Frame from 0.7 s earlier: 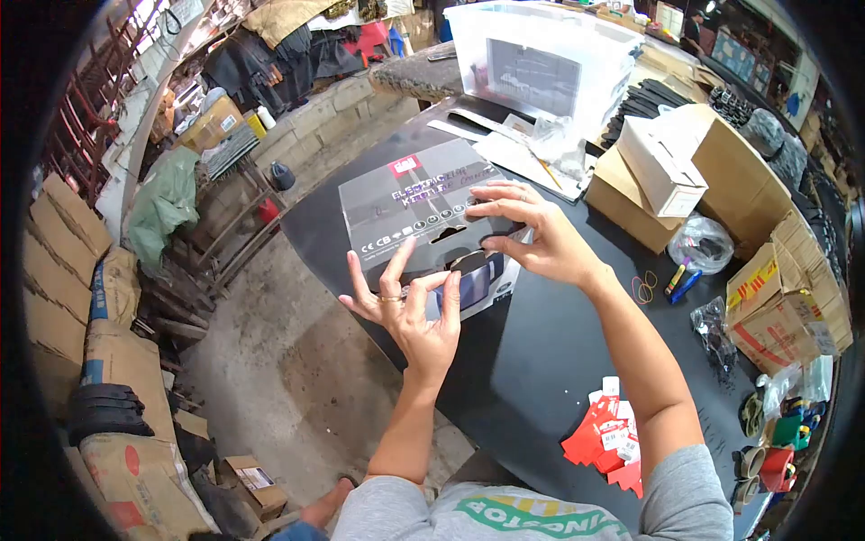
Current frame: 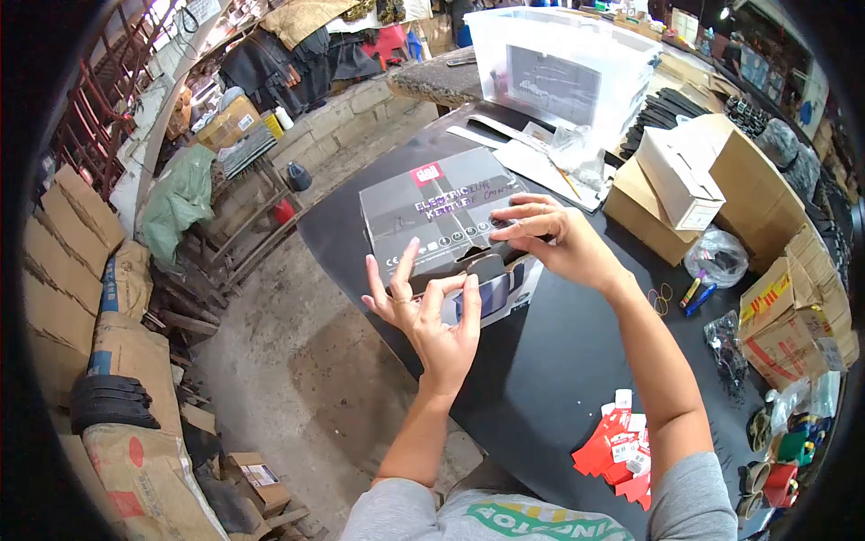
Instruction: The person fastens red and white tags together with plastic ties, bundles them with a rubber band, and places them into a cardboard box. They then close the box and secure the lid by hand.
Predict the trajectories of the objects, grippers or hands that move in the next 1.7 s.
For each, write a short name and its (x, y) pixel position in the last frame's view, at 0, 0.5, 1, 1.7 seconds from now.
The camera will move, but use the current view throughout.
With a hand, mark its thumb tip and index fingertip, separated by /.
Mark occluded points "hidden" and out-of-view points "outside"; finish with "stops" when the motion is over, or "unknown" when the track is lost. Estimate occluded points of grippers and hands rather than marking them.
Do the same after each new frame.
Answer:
left hand: (477, 281)/(468, 292) (468, 274)/(460, 283) (438, 271)/(407, 240) (445, 274)/(410, 244)
right hand: (515, 252)/(495, 234) (493, 283)/(477, 256) (492, 284)/(479, 253) (492, 280)/(472, 259)

